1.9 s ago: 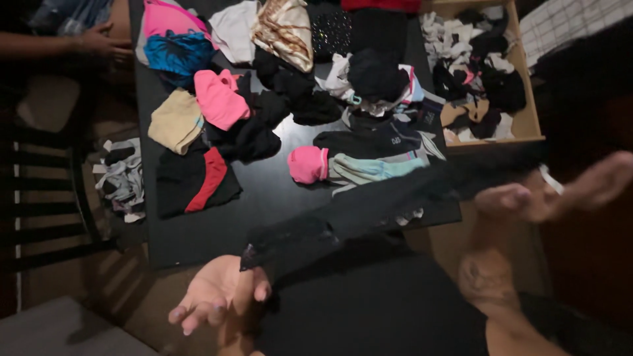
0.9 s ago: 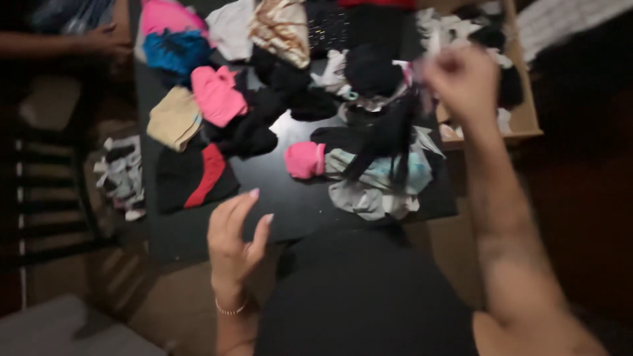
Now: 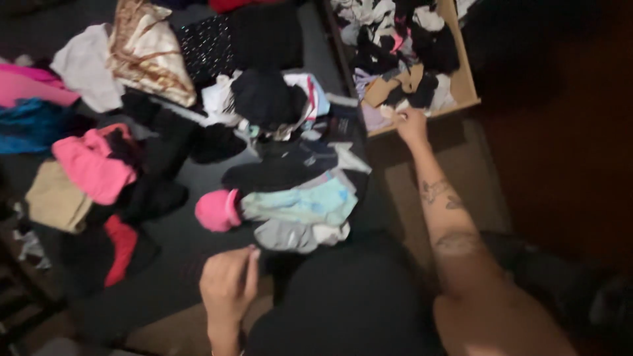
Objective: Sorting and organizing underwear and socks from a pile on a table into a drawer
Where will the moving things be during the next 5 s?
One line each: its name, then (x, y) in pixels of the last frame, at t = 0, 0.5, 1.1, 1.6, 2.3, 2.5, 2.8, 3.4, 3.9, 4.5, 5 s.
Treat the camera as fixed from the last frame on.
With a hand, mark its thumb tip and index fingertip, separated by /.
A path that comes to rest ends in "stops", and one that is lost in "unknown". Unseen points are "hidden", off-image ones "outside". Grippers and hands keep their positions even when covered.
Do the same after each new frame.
lavender thong: (364, 78) (364, 78) (379, 78) (397, 106) (270, 234) (254, 234) (253, 224) (212, 265) (232, 284) (227, 286) (229, 278)
left hand: (254, 255)/(254, 253) (327, 215)/(325, 213) (318, 235)/(316, 232) (278, 261)/(277, 256) (266, 242)/(261, 230) (264, 262)/(263, 239) (225, 238)/(215, 229) (218, 245)/(214, 238) (231, 274)/(231, 275) (231, 280)/(232, 283) (244, 281)/(241, 279)
right hand: (400, 116)/(395, 109) (375, 87)/(370, 77) (387, 84)/(385, 75) (418, 79)/(397, 78) (291, 195)/(278, 192) (297, 182)/(288, 162) (291, 184)/(305, 163) (226, 240)/(218, 234) (244, 271)/(242, 269) (238, 293)/(236, 282) (242, 291)/(243, 282)

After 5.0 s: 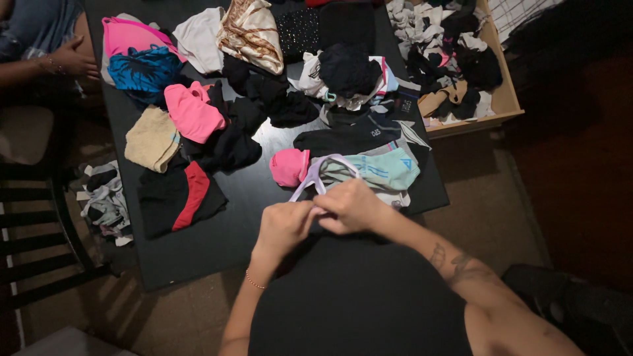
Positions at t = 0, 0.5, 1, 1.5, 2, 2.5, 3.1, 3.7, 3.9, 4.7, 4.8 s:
lavender thong: (315, 188) (320, 200) (326, 181) (323, 160) (323, 174) (332, 138) (342, 199) (336, 178) (332, 176) (336, 165) (329, 169)
left hand: (317, 209)/(313, 209) (307, 220)/(311, 210) (267, 209)/(272, 204) (243, 175)/(243, 182) (220, 192)/(228, 193) (255, 180)/(252, 177) (285, 214)/(282, 208) (286, 186)/(281, 181) (311, 198)/(314, 191) (328, 179)/(327, 159) (324, 178)/(323, 158)
right hand: (316, 215)/(317, 207) (339, 195)/(337, 191) (387, 147)/(382, 144) (379, 146)/(386, 144) (424, 147)/(416, 162) (410, 111)/(413, 111) (411, 201)/(409, 193) (373, 157)/(373, 152) (344, 196)/(337, 184) (343, 191)/(333, 181) (337, 194)/(328, 185)

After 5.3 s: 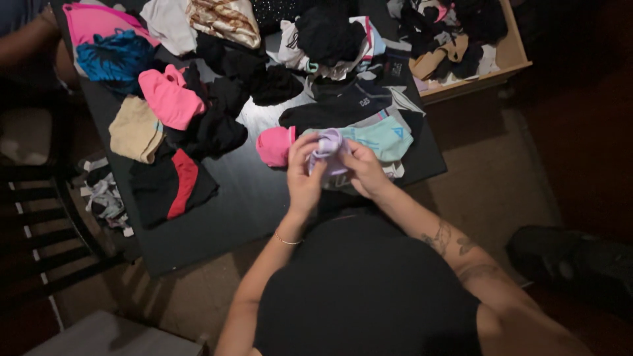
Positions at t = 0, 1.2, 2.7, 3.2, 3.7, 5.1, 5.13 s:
lavender thong: (329, 148) (323, 23) stops
black sock with gray toe: hidden hidden (324, 144) (319, 144) (366, 183) (342, 173) (342, 173)
left hand: (325, 157)/(322, 145) (343, 117)/(339, 113) (328, 143)/(325, 134) (261, 159)/(261, 160) (325, 185)/(324, 181) (377, 149)/(375, 151) (379, 148)/(377, 150)
right hand: (339, 150)/(332, 140) (389, 20)/(386, 9) (355, 162)/(346, 148) (369, 109)/(361, 107) (406, 156)/(404, 149) (481, 64)/(476, 51) (484, 62)/(478, 49)

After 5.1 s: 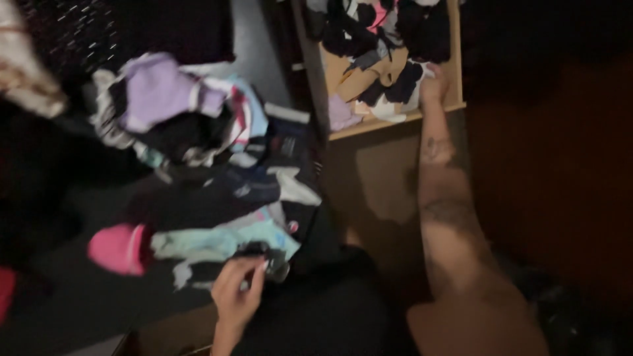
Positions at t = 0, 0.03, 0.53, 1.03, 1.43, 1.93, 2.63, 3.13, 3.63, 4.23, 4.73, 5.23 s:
black boyshort underwear: (425, 35) (425, 35) (439, 27) (436, 197) (227, 311) (146, 354) outside (104, 352) (144, 272) (189, 275) (202, 252) (200, 258)
left hand: (262, 267)/(261, 266) (265, 265)/(264, 264) (284, 260)/(282, 259) (204, 306)/(203, 302) (152, 335)/(160, 297) outside outside outside outside outside/(100, 349) (150, 323)/(156, 316) (137, 303)/(132, 308)
right hand: (429, 82)/(426, 64) (432, 79)/(428, 61) (473, 30)/(488, 11) (539, 245)/(569, 186) (252, 307)/(250, 294) (204, 355)/(187, 341) outside outside (311, 226)/(300, 198) (306, 254)/(299, 258) (299, 251)/(295, 269) (301, 265)/(292, 277)

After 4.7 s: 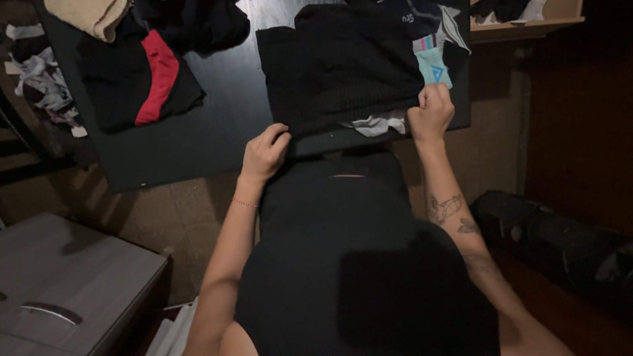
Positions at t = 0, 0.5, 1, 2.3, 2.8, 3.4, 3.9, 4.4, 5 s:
black boyshort underwear: (341, 77) (346, 74) (347, 36) (369, 85) (351, 110) (319, 109) (335, 109) (214, 86) (166, 92)
left hand: (286, 135)/(286, 136) (265, 126)/(263, 128) (234, 63)/(254, 30) (251, 75)/(258, 68) (262, 88)/(308, 72) (286, 109)/(301, 91) (298, 112)/(269, 83) (167, 83)/(161, 87) (156, 113)/(144, 87)
right hand: (427, 99)/(426, 108) (450, 84)/(449, 83) (446, 24)/outside (497, 50)/(475, 56) (303, 99)/(288, 79) (344, 88)/(356, 37) (360, 87)/(356, 75) (268, 101)/(255, 84) (236, 114)/(210, 97)

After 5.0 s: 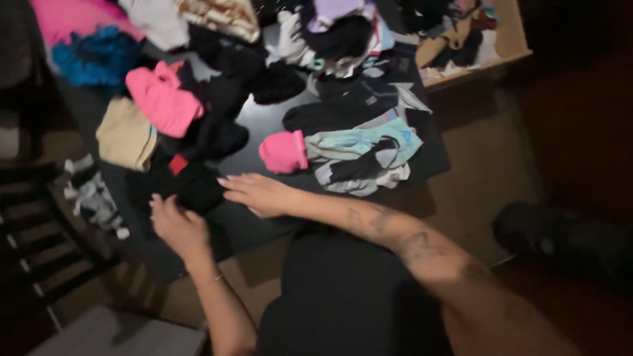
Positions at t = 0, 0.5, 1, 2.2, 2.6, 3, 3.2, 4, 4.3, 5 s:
black boyshort underwear: (190, 193) (176, 194) stops
white lace underwear: outside outside outside outside (398, 54) (361, 101) (337, 108) (332, 124) (331, 126) (346, 133)
left hand: (184, 213)/(173, 197) (257, 158)/(257, 143) (343, 148)/(341, 145) (381, 75)/(376, 54) (319, 111)/(322, 119) (325, 158)/(319, 164) (273, 159)/(268, 186) (253, 132)/(263, 133) (262, 149)/(259, 145) (281, 150)/(274, 136)
right hand: (247, 201)/(225, 195) (436, 107)/(436, 102) (417, 13)/(407, 6) outside outside (430, 68)/(435, 45) (410, 83)/(414, 75) (406, 82)/(397, 85) (395, 110)/(391, 87) (402, 72)/(390, 81)

